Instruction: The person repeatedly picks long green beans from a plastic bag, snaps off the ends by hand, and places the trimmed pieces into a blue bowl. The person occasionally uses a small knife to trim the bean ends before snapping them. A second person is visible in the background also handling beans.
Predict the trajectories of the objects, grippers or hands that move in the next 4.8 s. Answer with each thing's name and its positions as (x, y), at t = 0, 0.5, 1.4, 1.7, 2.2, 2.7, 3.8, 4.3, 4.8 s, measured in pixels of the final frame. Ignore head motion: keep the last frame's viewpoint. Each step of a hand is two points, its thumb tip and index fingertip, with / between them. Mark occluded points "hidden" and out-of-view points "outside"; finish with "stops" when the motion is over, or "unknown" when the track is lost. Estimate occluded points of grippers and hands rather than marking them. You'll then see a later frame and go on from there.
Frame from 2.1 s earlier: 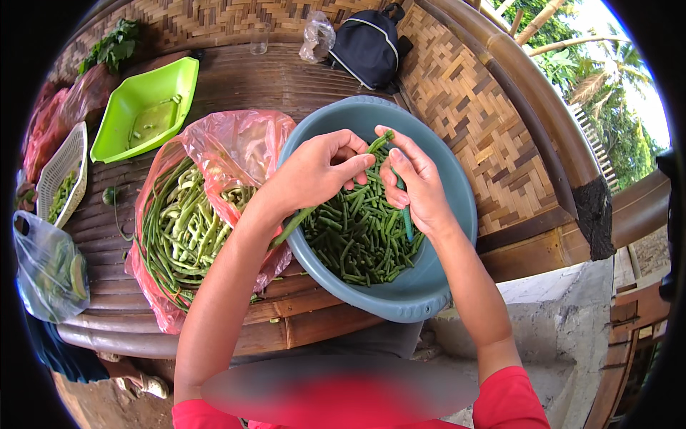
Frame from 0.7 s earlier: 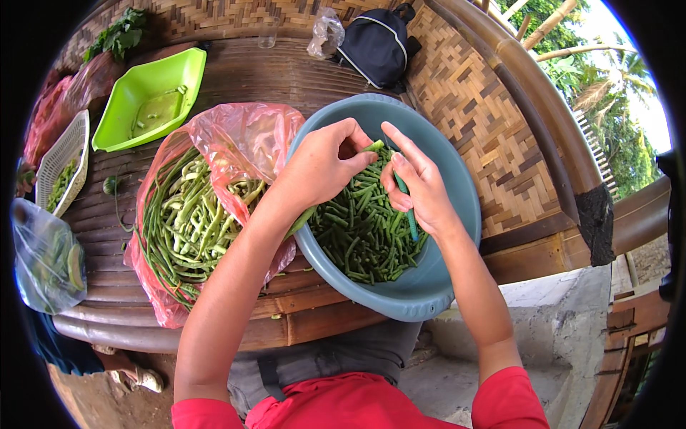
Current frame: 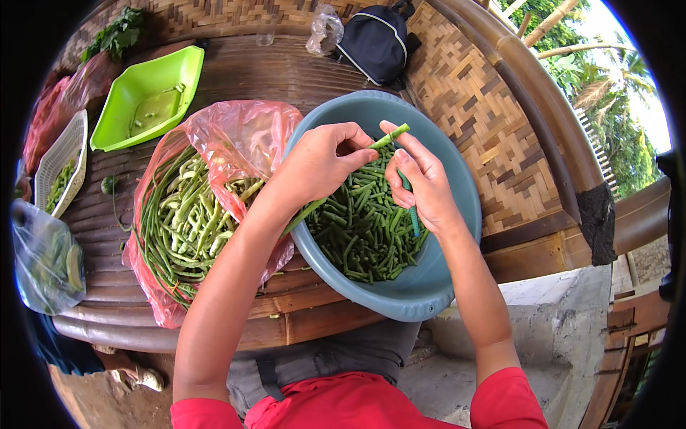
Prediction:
small knife with teal handle: (407, 187) (395, 195) (399, 194) (412, 183) (398, 193) (403, 188) (406, 191) (406, 184) (414, 177)
long green bean: (311, 208) (316, 207) (316, 208) (384, 140) (384, 144) (369, 146) (358, 155) (373, 142) (390, 133)
left hand: (371, 156)/(367, 153) (367, 160)/(356, 156) (372, 165)/(367, 116) (376, 159)/(367, 156) (370, 161)/(360, 157) (370, 158)/(358, 155) (361, 160)/(365, 141) (371, 150)/(370, 118) (378, 144)/(378, 124)
right hand: (395, 152)/(383, 128) (381, 158)/(366, 140) (386, 158)/(368, 142) (407, 143)/(392, 124) (383, 158)/(366, 139) (393, 151)/(380, 134) (395, 154)/(381, 127) (398, 150)/(391, 121) (412, 140)/(397, 121)

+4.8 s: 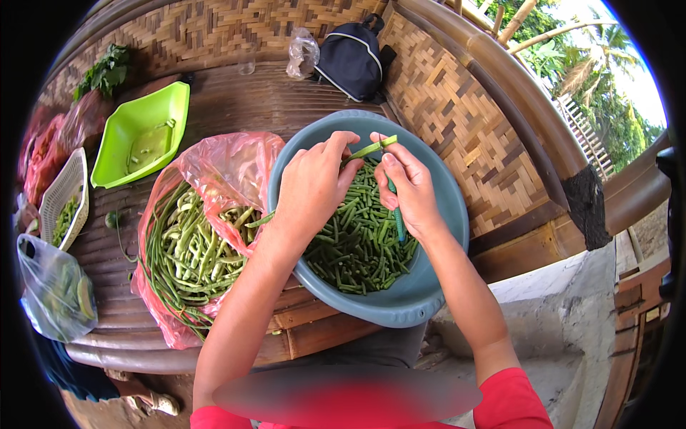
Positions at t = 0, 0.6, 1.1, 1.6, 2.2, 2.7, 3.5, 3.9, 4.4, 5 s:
left hand: (355, 163)/(352, 144) (356, 164)/(353, 153) (353, 169)/(348, 158) (357, 168)/(353, 157) (360, 165)/(352, 156) (355, 161)/(351, 152) (354, 166)/(348, 156) (355, 171)/(350, 161) (355, 169)/(359, 162) (351, 157)/(346, 147)
right hand: (385, 155)/(372, 138) (375, 165)/(362, 143) (373, 165)/(359, 152) (381, 161)/(377, 138) (388, 154)/(378, 138) (381, 160)/(371, 138) (377, 164)/(362, 149) (376, 163)/(362, 151) (377, 162)/(360, 154) (385, 157)/(372, 144)

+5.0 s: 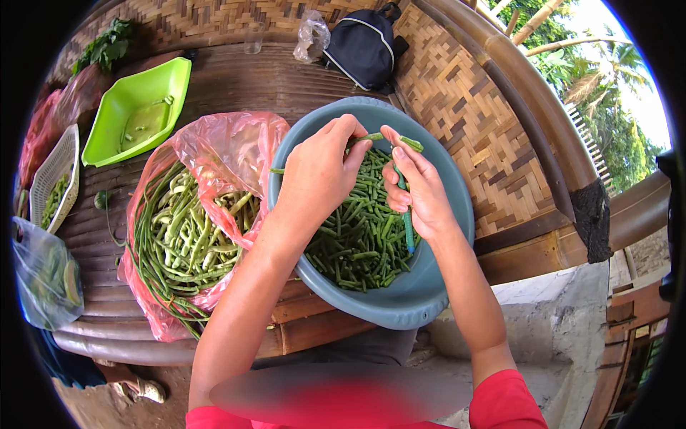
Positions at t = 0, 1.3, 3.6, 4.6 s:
long green bean: (370, 137) (373, 148) (376, 146) (384, 144)
left hand: (362, 146)/(358, 135) (365, 154)/(366, 144) (363, 155)/(357, 147) (369, 154)/(370, 144)
right hand: (398, 149)/(383, 134) (392, 155)/(377, 133) (383, 160)/(368, 138) (392, 150)/(372, 143)

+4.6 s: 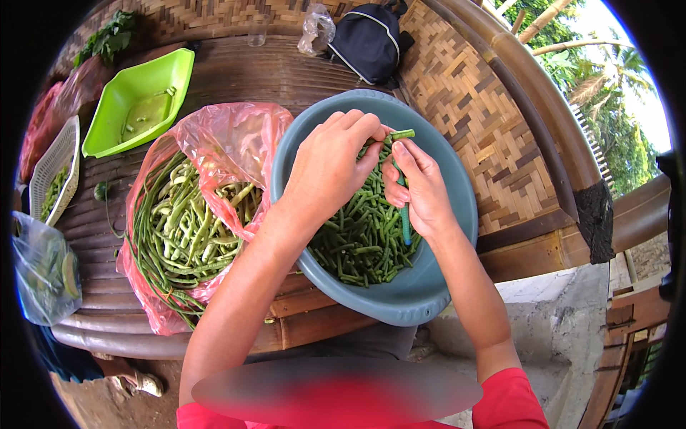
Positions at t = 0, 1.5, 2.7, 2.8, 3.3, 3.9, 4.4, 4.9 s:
small knife with teal handle: (401, 182) (407, 177) (395, 185) (395, 185) (397, 184) (377, 181) (392, 178) (403, 168)
long green bean: (389, 137) (362, 134) (391, 129) (391, 129) (400, 134) (300, 126) hidden hidden
left hand: (374, 147)/(375, 136) (362, 142)/(362, 125) (371, 136)/(362, 132) (370, 138)/(362, 133) (374, 151)/(372, 143) (286, 139)/(282, 137) (166, 218)/(168, 201) (168, 206)/(168, 197)
right hand: (397, 143)/(377, 136) (409, 138)/(401, 126) (388, 149)/(374, 126) (388, 148)/(375, 125) (392, 146)/(379, 134) (372, 182)/(388, 143) (382, 179)/(381, 139) (382, 160)/(397, 118)

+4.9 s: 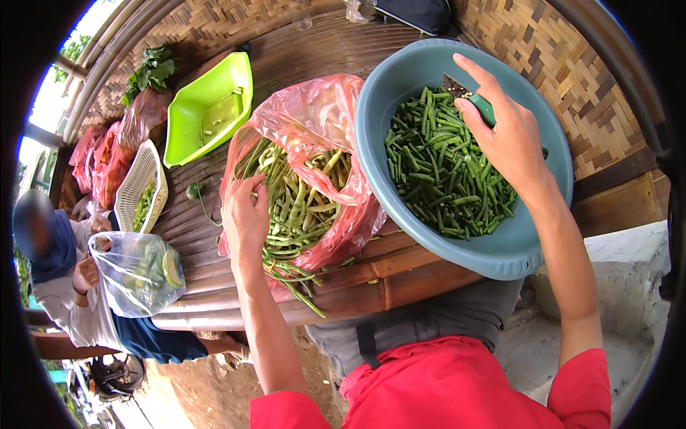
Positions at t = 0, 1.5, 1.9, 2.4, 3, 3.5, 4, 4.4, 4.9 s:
small knife with teal handle: (482, 109) (484, 110) (392, 289) (335, 290) (293, 247) (321, 249) (303, 228) (317, 238) (324, 237)
long green bean: hidden (166, 279) (272, 270) (292, 271) (272, 240) (267, 238) (270, 252) (291, 243) (289, 249)
left hand: (262, 188)/(260, 180) (126, 274)/(124, 249) (284, 280)/(259, 263) (297, 289)/(277, 276) (278, 244)/(265, 244) (265, 242)/(260, 230) (262, 253)/(259, 240) (291, 255)/(265, 227) (301, 258)/(278, 230)
right hand: (459, 104)/(460, 59) (458, 106)/(450, 58) (365, 327)/(335, 203) (314, 312)/(297, 241) (288, 254)/(275, 230) (292, 214)/(278, 202) (301, 236)/(287, 201) (293, 246)/(289, 225) (303, 246)/(302, 238)

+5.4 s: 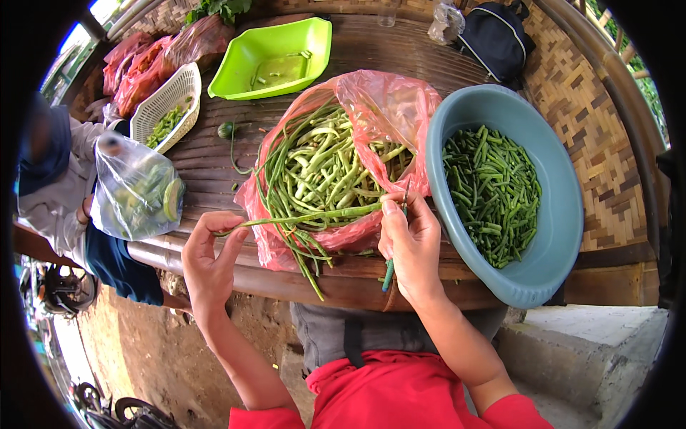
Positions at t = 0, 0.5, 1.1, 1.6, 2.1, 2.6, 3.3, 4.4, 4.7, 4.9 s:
small knife with teal handle: (390, 266) (369, 231) (379, 229) (313, 234) (339, 240) (328, 192) (400, 203) (530, 162) (521, 140) (523, 139)
long green bean: (305, 217) (298, 242) (238, 227) (292, 215) (302, 209) (281, 220) (375, 202) (514, 112) (504, 111) (507, 113)
left hand: (244, 229)/(236, 220) (250, 217)/(248, 202) (245, 227)/(232, 215) (279, 227)/(278, 216) (290, 218)/(292, 207) (295, 212)/(287, 202) (370, 216)/(363, 193) (503, 117)/(506, 117) (500, 121)/(507, 119) (502, 121)/(507, 123)
right hand: (386, 204)/(382, 204) (366, 234)/(357, 202) (356, 228)/(355, 188) (311, 242)/(296, 203) (319, 212)/(309, 202) (322, 194)/(331, 164) (402, 205)/(382, 163) (526, 134)/(519, 104) (518, 140)/(515, 110) (518, 142)/(521, 109)

